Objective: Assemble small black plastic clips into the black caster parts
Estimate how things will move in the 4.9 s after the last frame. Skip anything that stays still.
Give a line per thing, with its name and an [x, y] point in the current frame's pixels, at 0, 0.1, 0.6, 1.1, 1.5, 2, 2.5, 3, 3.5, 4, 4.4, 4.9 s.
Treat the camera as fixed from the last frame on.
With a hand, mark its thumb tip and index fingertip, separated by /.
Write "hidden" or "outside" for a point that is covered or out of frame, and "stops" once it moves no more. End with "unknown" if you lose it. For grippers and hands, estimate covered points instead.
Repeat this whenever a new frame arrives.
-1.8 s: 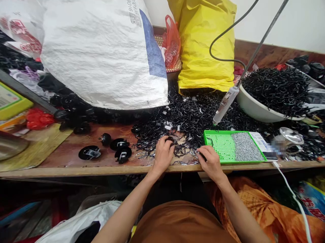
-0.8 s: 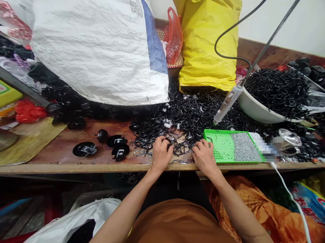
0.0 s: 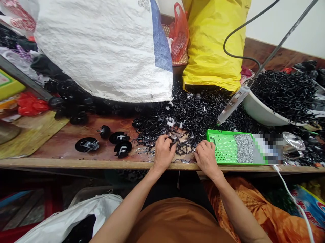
left hand: [174, 144]/[173, 146] [174, 144]/[173, 146] [174, 145]/[173, 140] [185, 154]/[188, 149] [184, 156]/[188, 155] [183, 155]/[186, 157] [183, 154]/[186, 157] [186, 157]/[189, 158] stops
right hand: [195, 152]/[196, 153] [195, 151]/[196, 153] [196, 151]/[197, 155] [193, 154]/[194, 159] [191, 154]/[192, 159] [197, 150]/[197, 155] [196, 151]/[195, 153] [193, 154]/[190, 155] [191, 159]/[188, 159] [191, 159]/[187, 159] [191, 160]/[187, 159] [192, 160]/[189, 162]

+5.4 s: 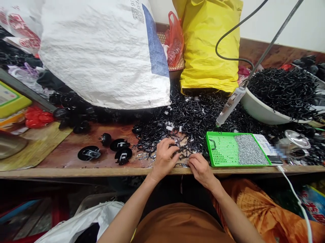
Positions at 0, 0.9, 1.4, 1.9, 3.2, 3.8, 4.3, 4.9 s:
small black and white clip: hidden hidden [177, 135] [197, 148] [184, 162] [187, 165] [187, 160] [189, 160]
left hand: [179, 151]/[180, 150] [180, 140]/[181, 141] [177, 133]/[179, 135] [196, 142]/[197, 142] [186, 152]/[187, 159] [192, 169]/[191, 160] [190, 165]/[188, 153] [190, 165]/[191, 157]
right hand: [191, 162]/[188, 165] [191, 164]/[188, 167] [194, 162]/[191, 165] [201, 142]/[200, 144] [190, 158]/[189, 161] [194, 162]/[191, 165] [196, 162]/[193, 164] [196, 163]/[194, 165]

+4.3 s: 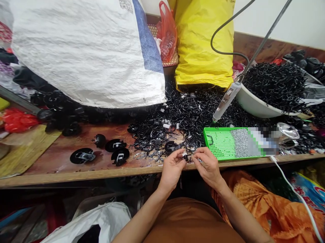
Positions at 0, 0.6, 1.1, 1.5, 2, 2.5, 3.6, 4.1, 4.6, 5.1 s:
small black and white clip: [185, 157] [188, 156] [189, 159] [189, 160] [180, 149] [185, 156] [188, 160] [188, 162] [189, 165] [190, 166]
left hand: [188, 161]/[186, 150] [189, 161]/[189, 154] [193, 163]/[191, 158] [193, 164]/[190, 158] [185, 153]/[180, 147] [187, 160]/[187, 153] [190, 164]/[190, 157] [191, 166]/[191, 161] [193, 169]/[193, 163] [194, 170]/[194, 164]
right hand: [195, 158]/[191, 160] [195, 159]/[193, 161] [196, 159]/[192, 162] [196, 160]/[194, 161] [184, 173]/[185, 178] [194, 161]/[190, 164] [196, 164]/[193, 168] [196, 165]/[193, 169] [193, 167]/[195, 165] [194, 168]/[193, 168]

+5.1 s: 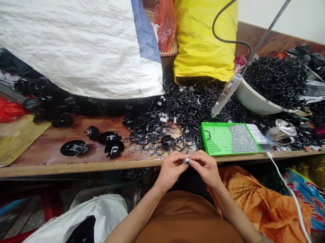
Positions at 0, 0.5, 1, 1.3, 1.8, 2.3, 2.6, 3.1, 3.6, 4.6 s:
black round caster part: [167, 141] [167, 141] [169, 142] [169, 142] [169, 141] [180, 152] [182, 156] [173, 162] [131, 163] [138, 147]
small black and white clip: [186, 161] [184, 159] [196, 157] [191, 156] [189, 158] [182, 151] [183, 154] [174, 159] [130, 157] [137, 144]
left hand: [190, 164]/[190, 158] [188, 163]/[186, 157] [175, 149]/[175, 135] [171, 146]/[172, 139] [172, 148]/[171, 138] [182, 155]/[182, 147] [185, 160]/[183, 148] [179, 163]/[176, 157] [134, 160]/[128, 155] [137, 144]/[136, 139]
right hand: [190, 162]/[188, 162] [189, 166]/[184, 158] [196, 163]/[198, 155] [192, 162]/[193, 155] [189, 163]/[189, 157] [184, 156]/[185, 149] [184, 158]/[184, 153] [178, 167]/[174, 160] [147, 154]/[143, 154] [160, 125]/[159, 122]

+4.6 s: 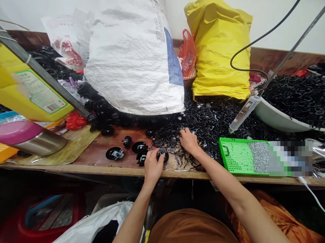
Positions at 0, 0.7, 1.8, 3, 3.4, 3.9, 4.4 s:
black round caster part: [162, 156] hidden [159, 149] stops
small black and white clip: hidden hidden [182, 134] [192, 159] [197, 167] [197, 182] [195, 179]
left hand: [162, 153]/[160, 148] [169, 155]/[169, 150] [169, 156]/[170, 151] [193, 162]/[192, 157] [197, 169]/[195, 165] [198, 186]/[199, 183] [197, 182]/[193, 176]
right hand: [181, 137]/[180, 134] [179, 139]/[181, 137] [181, 139]/[182, 138] [194, 164]/[193, 160] [200, 170]/[197, 169] [202, 183]/[198, 186] [209, 157]/[209, 159]

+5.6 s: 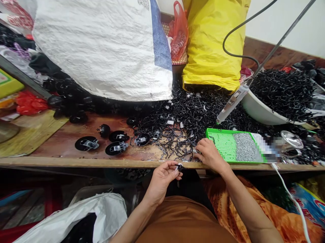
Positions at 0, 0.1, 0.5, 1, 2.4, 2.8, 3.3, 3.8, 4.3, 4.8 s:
small black and white clip: [179, 168] [179, 168] [180, 164] [180, 156] [181, 160] [183, 164] [182, 161] [185, 159] stops
left hand: [181, 170]/[178, 165] [181, 170]/[178, 165] [181, 167]/[179, 161] [182, 160]/[180, 152] [184, 165]/[184, 159] [185, 167]/[186, 162] [184, 165]/[183, 158] [182, 156]/[180, 150] [150, 126]/[150, 121] [154, 117]/[153, 119]
right hand: [195, 153]/[196, 152] [196, 154]/[199, 154] [195, 151]/[196, 154] [187, 157]/[182, 159] [188, 162]/[184, 164] [186, 163]/[187, 161] [187, 169]/[183, 161] [188, 164]/[188, 158] stops

